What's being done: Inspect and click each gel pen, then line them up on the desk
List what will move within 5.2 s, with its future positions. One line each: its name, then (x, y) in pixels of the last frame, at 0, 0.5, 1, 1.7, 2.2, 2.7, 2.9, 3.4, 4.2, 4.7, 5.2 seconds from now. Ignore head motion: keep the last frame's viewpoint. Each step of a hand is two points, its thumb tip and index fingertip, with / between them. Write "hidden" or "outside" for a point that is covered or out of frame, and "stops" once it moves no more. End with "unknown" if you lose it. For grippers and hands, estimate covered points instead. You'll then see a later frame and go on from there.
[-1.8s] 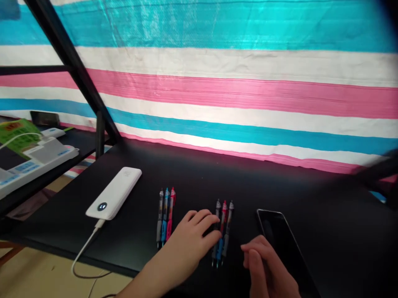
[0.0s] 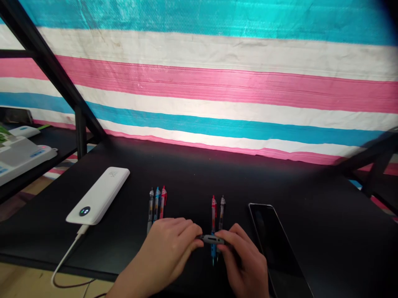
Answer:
gray gel pen: (200, 238) (201, 230) (204, 237) (203, 237) (203, 235) (203, 234) (205, 234) (206, 233) (206, 232) (202, 235) (199, 232)
left hand: (195, 238)/(200, 242) (184, 225)/(184, 226) (186, 229)/(185, 229) (183, 232)/(184, 231) (183, 230)/(183, 231) (182, 230)/(182, 229) (182, 229)/(182, 229) (172, 226)/(174, 225) (170, 224)/(171, 223) (181, 230)/(184, 230) (179, 225)/(179, 226)
right hand: (222, 243)/(216, 239) (228, 239)/(225, 235) (237, 237)/(233, 258) (233, 236)/(232, 250) (233, 234)/(228, 250) (228, 234)/(225, 240) (231, 235)/(228, 238) (253, 236)/(250, 239) (254, 236)/(252, 239) (228, 241)/(225, 242) (226, 240)/(227, 231)

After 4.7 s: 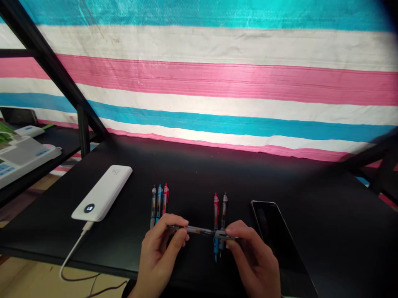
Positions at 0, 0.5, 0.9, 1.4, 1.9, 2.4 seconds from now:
right hand: (230, 238)/(227, 238) (229, 237)/(229, 228) (229, 237)/(227, 232) (228, 237)/(225, 231) (227, 238)/(223, 238) (225, 241)/(223, 248)

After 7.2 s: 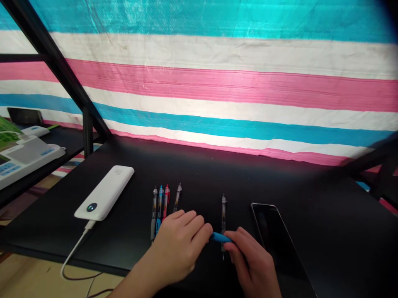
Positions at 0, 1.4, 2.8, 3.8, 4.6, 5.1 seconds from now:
pink gel pen with blue grip: (205, 234) (210, 230) (208, 227) (215, 224) (207, 227) (207, 227)
left hand: (203, 231)/(210, 233) (189, 225)/(189, 224) (187, 223)/(186, 222) (180, 216)/(176, 215) (187, 221)/(185, 221) (186, 222)/(184, 219)
right hand: (226, 243)/(220, 240) (239, 231)/(232, 255) (234, 228)/(233, 243) (257, 231)/(255, 231) (236, 236)/(232, 233) (230, 236)/(226, 220)

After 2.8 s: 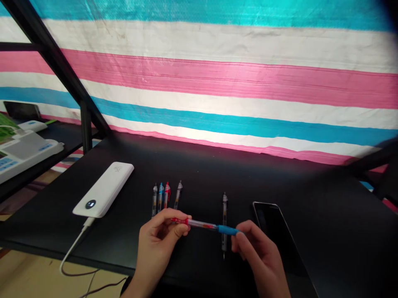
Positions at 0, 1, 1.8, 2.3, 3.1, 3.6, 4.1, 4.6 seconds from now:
left hand: (187, 222)/(186, 221) (180, 215)/(176, 214) (188, 220)/(185, 220) (186, 221)/(184, 218) (186, 218)/(183, 216) (186, 219)/(183, 216) (185, 219)/(183, 219) (188, 217)/(187, 221)
right hand: (236, 228)/(235, 243) (259, 230)/(257, 231) (237, 235)/(233, 233) (231, 236)/(227, 219) (233, 235)/(233, 226) (233, 242)/(232, 256) (233, 239)/(233, 266) (236, 231)/(242, 264)

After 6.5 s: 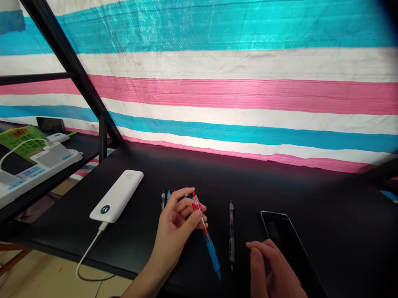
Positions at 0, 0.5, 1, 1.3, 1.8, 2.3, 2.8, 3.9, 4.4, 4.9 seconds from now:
pink gel pen with blue grip: (206, 234) (186, 212) (188, 222) (186, 224) (192, 217) stops
gray gel pen: (231, 235) (231, 235) (231, 235) (231, 235) (229, 239) (213, 238) (209, 244) (213, 238) (215, 238) (215, 241)
left hand: (200, 208)/(194, 193) (182, 186)/(175, 175) (200, 200)/(201, 187) (195, 202)/(197, 190) (236, 251)/(237, 253) (220, 240)/(228, 239) (212, 243)/(212, 250) (187, 230)/(187, 229) stops

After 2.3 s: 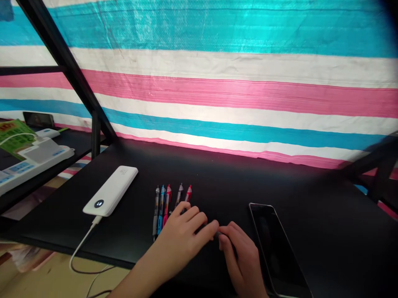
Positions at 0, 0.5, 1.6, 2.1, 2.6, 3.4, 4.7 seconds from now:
gray gel pen: (204, 227) (200, 233) (203, 226) (205, 225) (206, 228) (204, 225) (212, 223)
left hand: (210, 228)/(218, 227) (203, 232)/(203, 238) (179, 219)/(179, 219) (179, 220)/(180, 220) (179, 221)/(180, 221) (178, 219)/(179, 219) (172, 215)/(173, 214)
right hand: (224, 234)/(217, 241) (222, 236)/(216, 234) (228, 229)/(224, 234) (235, 228)/(227, 237) (234, 228)/(232, 242) (231, 228)/(227, 233) (255, 231)/(254, 233)

